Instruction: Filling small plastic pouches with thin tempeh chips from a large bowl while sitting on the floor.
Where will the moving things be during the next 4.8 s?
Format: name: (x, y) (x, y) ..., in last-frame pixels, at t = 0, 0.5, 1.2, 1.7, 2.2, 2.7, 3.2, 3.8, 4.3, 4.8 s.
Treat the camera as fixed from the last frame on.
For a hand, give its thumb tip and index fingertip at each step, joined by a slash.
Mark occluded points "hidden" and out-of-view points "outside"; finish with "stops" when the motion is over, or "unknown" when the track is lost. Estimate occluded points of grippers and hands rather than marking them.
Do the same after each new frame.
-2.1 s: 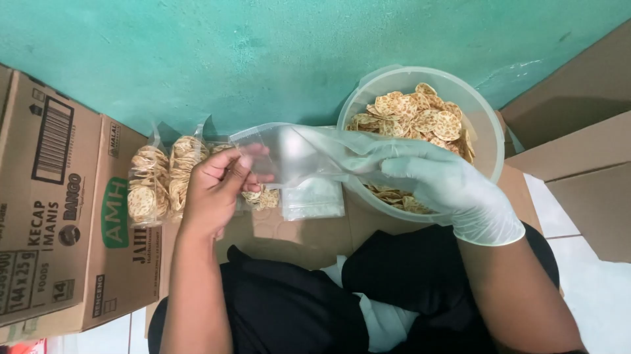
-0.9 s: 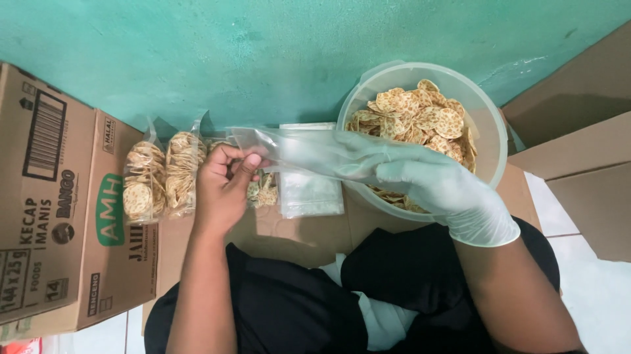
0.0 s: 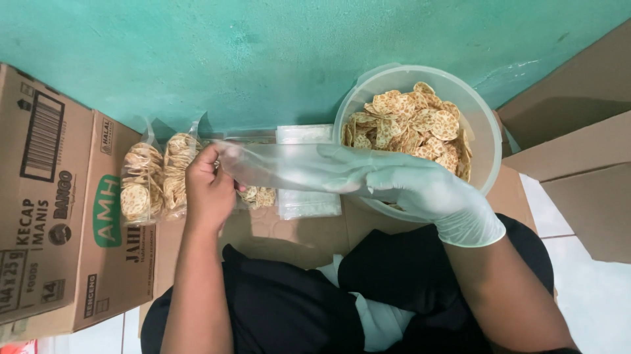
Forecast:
clear plastic pouch: (294, 166) (298, 169) (288, 153) (289, 156) (292, 162) (278, 163) (307, 177) (313, 174) stops
left hand: (227, 149)/(240, 150) (233, 151)/(242, 153) (244, 154)/(219, 131) (220, 151)/(231, 148) (330, 197)/(299, 141) (334, 192)/(336, 162) (337, 194)/(302, 153) (335, 194)/(305, 144) (331, 200)/(302, 143) (335, 197)/(299, 142)
right hand: (376, 183)/(341, 189) (379, 176)/(345, 178) (359, 181)/(321, 178) (358, 178)/(320, 173) (336, 187)/(314, 176) (339, 210)/(316, 193) (343, 197)/(320, 167) (339, 166)/(332, 153) (376, 163)/(366, 139) (368, 167)/(368, 155)

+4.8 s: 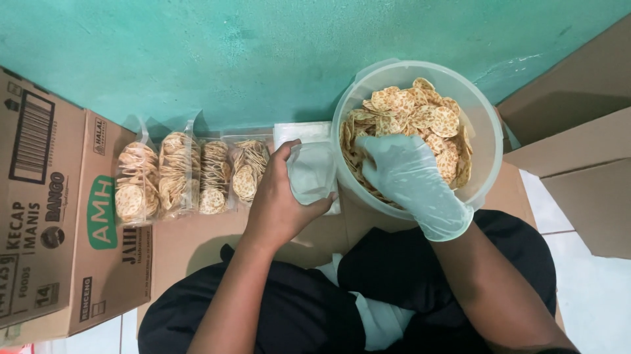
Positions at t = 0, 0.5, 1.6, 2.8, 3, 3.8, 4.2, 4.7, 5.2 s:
round tempeh chip: hidden (351, 130) (305, 180) (306, 182) (306, 182) hidden hidden hidden hidden
round tempeh chip: hidden hidden hidden (355, 136) (340, 131) (307, 181) stops
round tempeh chip: hidden hidden hidden hidden hidden hidden hidden (352, 141) (338, 151)
right hand: (365, 165)/(364, 153) (363, 138)/(357, 129) (363, 157)/(345, 140) (365, 139)/(358, 130) (363, 140)/(348, 133) (357, 153)/(349, 145) (359, 173)/(367, 166) (365, 140)/(367, 139) (356, 145)/(354, 146)

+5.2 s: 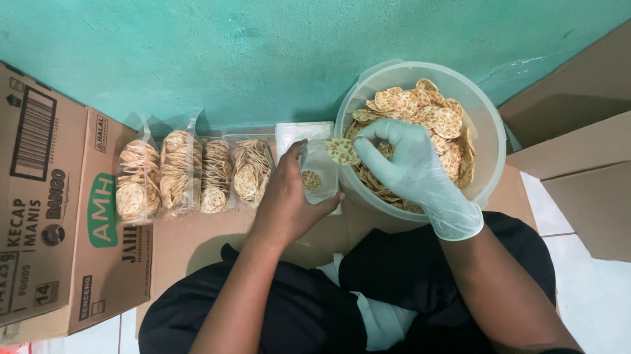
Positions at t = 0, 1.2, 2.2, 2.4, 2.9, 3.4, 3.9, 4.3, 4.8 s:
round tempeh chip: (342, 150) (311, 179) (311, 180) hidden hidden hidden hidden hidden hidden
round tempeh chip: hidden hidden (323, 160) (312, 181) (312, 181) (312, 181) (313, 180) (313, 180) hidden
round tempeh chip: hidden hidden hidden hidden hidden hidden (354, 138) (339, 150) (312, 181)
right hand: (360, 144)/(358, 145) (364, 154)/(353, 142) (352, 166)/(332, 146) (362, 152)/(343, 134) (367, 177)/(359, 149) (372, 169)/(352, 139) (364, 148)/(362, 137) (353, 147)/(345, 139) (366, 170)/(352, 145)

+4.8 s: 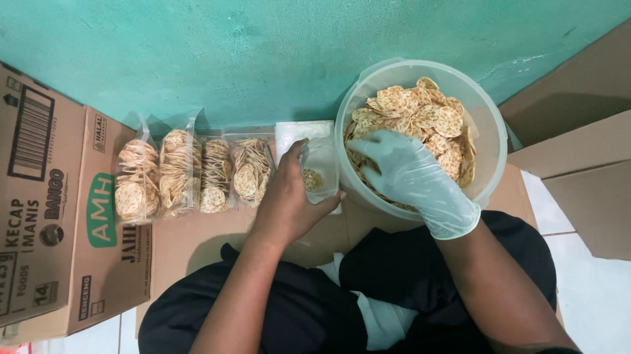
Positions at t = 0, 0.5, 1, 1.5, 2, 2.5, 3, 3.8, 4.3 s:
round tempeh chip: hidden hidden (357, 126) (335, 150) (313, 181) stops
round tempeh chip: hidden hidden hidden hidden hidden hidden hidden (356, 137) (336, 152)
right hand: (366, 168)/(352, 143) (359, 163)/(364, 153) (369, 136)/(363, 124) (349, 144)/(343, 140) (350, 147)/(341, 135) (361, 177)/(364, 167) (366, 177)/(372, 169) (374, 143)/(364, 127) (357, 144)/(345, 140)

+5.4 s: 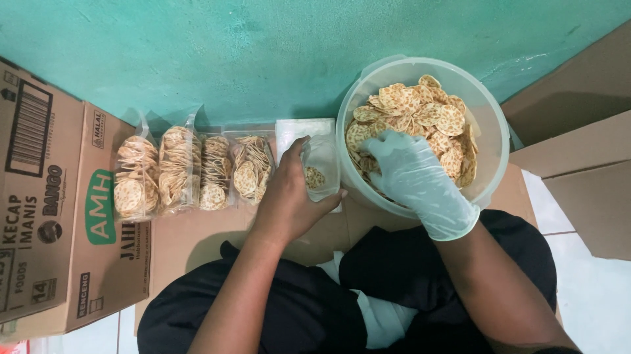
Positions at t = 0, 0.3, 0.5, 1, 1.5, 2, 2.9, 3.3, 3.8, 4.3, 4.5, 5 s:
round tempeh chip: hidden hidden hidden hidden (355, 129) (329, 146) (316, 178) (316, 177) (316, 177) (317, 177) (316, 177) hidden
round tempeh chip: hidden hidden hidden hidden hidden hidden hidden hidden (355, 143) (347, 135) (337, 148) (313, 175)
right hand: (376, 177)/(368, 148) (383, 167)/(382, 148) (374, 160)/(372, 143) (364, 153)/(356, 144) (364, 138)/(364, 131) (346, 150)/(341, 145) (367, 180)/(363, 149) (369, 180)/(357, 155) (364, 145)/(358, 138) (364, 134)/(355, 126) (349, 149)/(344, 139) (368, 136)/(359, 131)

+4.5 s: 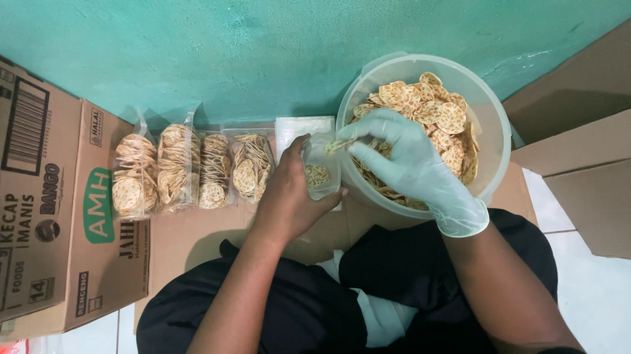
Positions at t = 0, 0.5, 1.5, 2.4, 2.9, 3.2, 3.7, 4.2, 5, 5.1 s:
round tempeh chip: (337, 146) (313, 173) (314, 174) (314, 174) (315, 173) hidden hidden hidden hidden hidden
round tempeh chip: hidden hidden hidden (361, 121) (336, 147) (315, 175) stops
right hand: (349, 147)/(344, 136) (368, 133)/(360, 129) (369, 157)/(362, 141) (378, 126)/(365, 120) (354, 148)/(343, 142) (362, 136)/(345, 127) (365, 173)/(351, 135) (363, 159)/(363, 146) (371, 124)/(368, 114) (370, 122)/(364, 112)

